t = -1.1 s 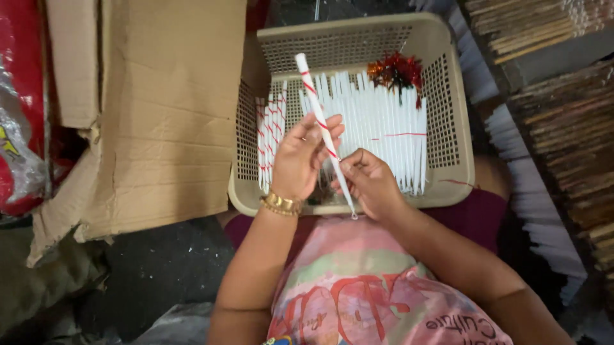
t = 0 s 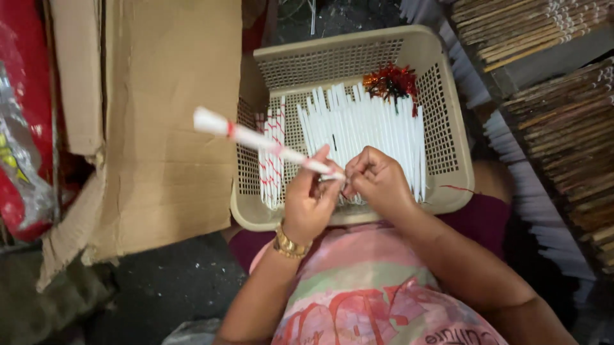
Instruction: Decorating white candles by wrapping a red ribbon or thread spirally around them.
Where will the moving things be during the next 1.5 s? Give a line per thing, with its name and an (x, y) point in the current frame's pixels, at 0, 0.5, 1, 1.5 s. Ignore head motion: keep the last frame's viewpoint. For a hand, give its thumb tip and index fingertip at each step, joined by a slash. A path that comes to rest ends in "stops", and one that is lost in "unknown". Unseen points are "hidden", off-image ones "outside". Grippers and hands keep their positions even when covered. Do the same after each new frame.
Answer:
white candle with red spiral ribbon: (269, 145) (242, 206) (274, 256) (244, 225)
left hand: (340, 183)/(327, 148) (331, 187)/(328, 175) (319, 203)/(322, 201) (333, 196)/(317, 181)
right hand: (350, 170)/(356, 170) (347, 187)/(342, 175) (346, 194)/(348, 187) (346, 193)/(348, 191)

